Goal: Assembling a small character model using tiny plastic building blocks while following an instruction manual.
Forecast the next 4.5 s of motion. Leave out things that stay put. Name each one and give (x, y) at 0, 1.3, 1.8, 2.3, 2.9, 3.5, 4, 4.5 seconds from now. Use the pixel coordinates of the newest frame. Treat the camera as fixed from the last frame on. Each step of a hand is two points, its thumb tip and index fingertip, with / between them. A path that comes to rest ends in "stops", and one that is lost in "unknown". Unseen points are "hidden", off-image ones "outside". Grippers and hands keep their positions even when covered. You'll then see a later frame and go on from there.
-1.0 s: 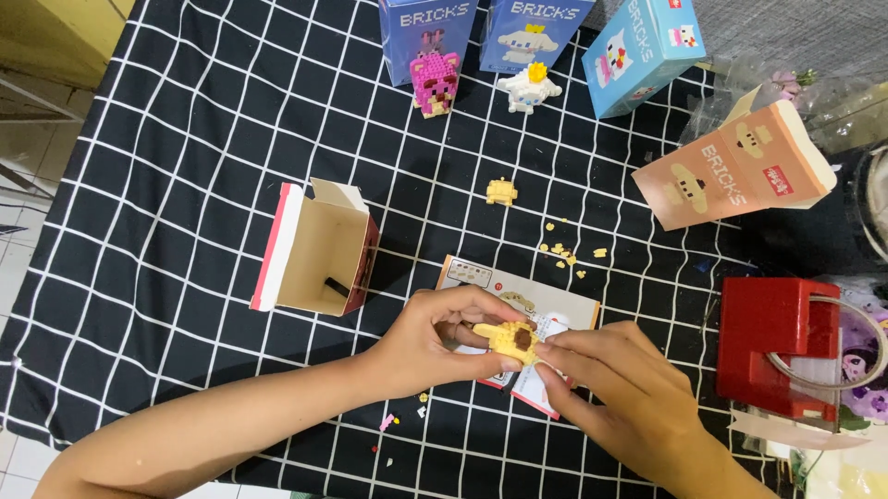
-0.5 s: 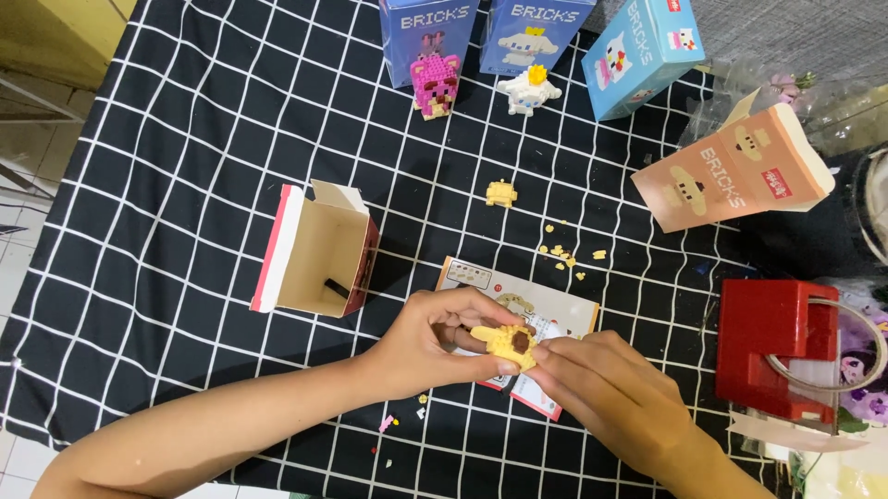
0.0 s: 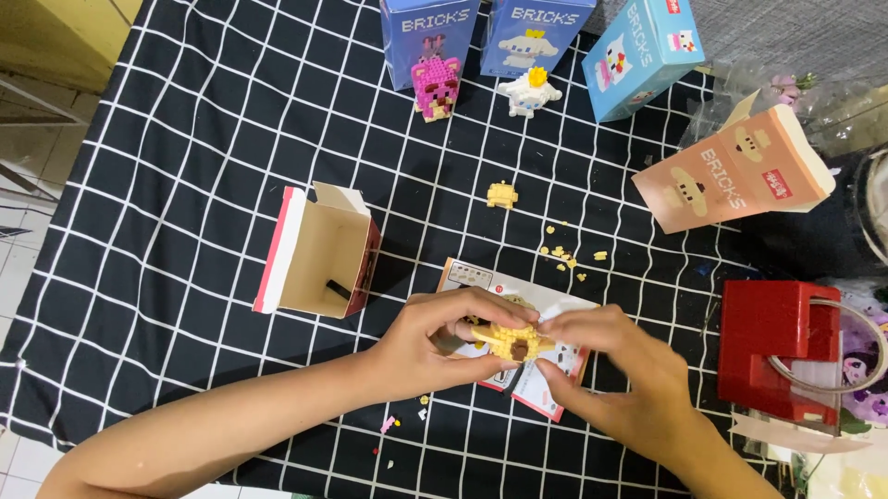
yellow block figure head with brown cap: (513, 342) (518, 349) (542, 291) (561, 268) (526, 265) stops
black block figure with red and yellow base: hidden (471, 336) (471, 336) (484, 346) (464, 311) (451, 280) (470, 269) (470, 269)
orange BRICKS box: (733, 172) (733, 172) (733, 172) (733, 172) (733, 172) (733, 172) (733, 172) (718, 186)
left hand: (513, 369)/(520, 326) (516, 374)/(525, 333) (518, 334)/(515, 259) (496, 368)/(511, 317) (471, 329)/(479, 274) (442, 297)/(475, 252) (469, 358)/(484, 348) (389, 332)/(355, 306)
right hand: (537, 370)/(548, 340) (534, 359)/(546, 337) (565, 309)/(562, 288) (582, 284)/(575, 269) (549, 280)/(550, 265) (537, 355)/(528, 342) (804, 215)/outside (733, 234)/(788, 194)

